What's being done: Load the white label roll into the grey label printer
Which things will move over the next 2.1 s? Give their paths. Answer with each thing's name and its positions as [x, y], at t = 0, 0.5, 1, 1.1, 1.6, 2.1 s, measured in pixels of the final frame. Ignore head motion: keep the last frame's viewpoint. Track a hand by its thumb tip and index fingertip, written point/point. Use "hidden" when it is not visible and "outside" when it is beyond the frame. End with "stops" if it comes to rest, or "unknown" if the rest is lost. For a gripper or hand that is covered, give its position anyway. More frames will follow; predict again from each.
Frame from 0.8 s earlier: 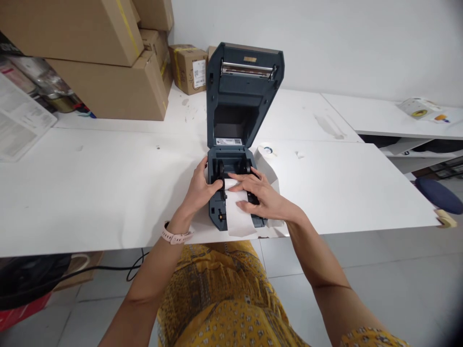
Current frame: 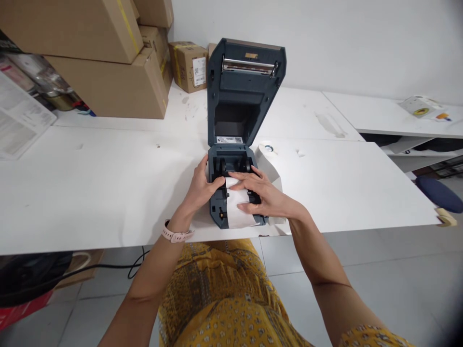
white label roll: [236, 184] [235, 184] [238, 186] [238, 186] [242, 223] [244, 234]
grey label printer with hinged lid: [236, 146] [236, 146] [236, 144] [236, 144] [240, 179] [238, 182]
left hand: [224, 177]/[212, 153] [223, 176]/[213, 153] [223, 184]/[222, 167] [236, 215]/[240, 196] [242, 238]/[252, 239] [223, 206]/[205, 184]
right hand: [238, 207]/[231, 193] [240, 210]/[230, 194] [296, 32]/[273, 33] [303, 23]/[262, 45] [275, 200]/[258, 182] [259, 209]/[270, 180]

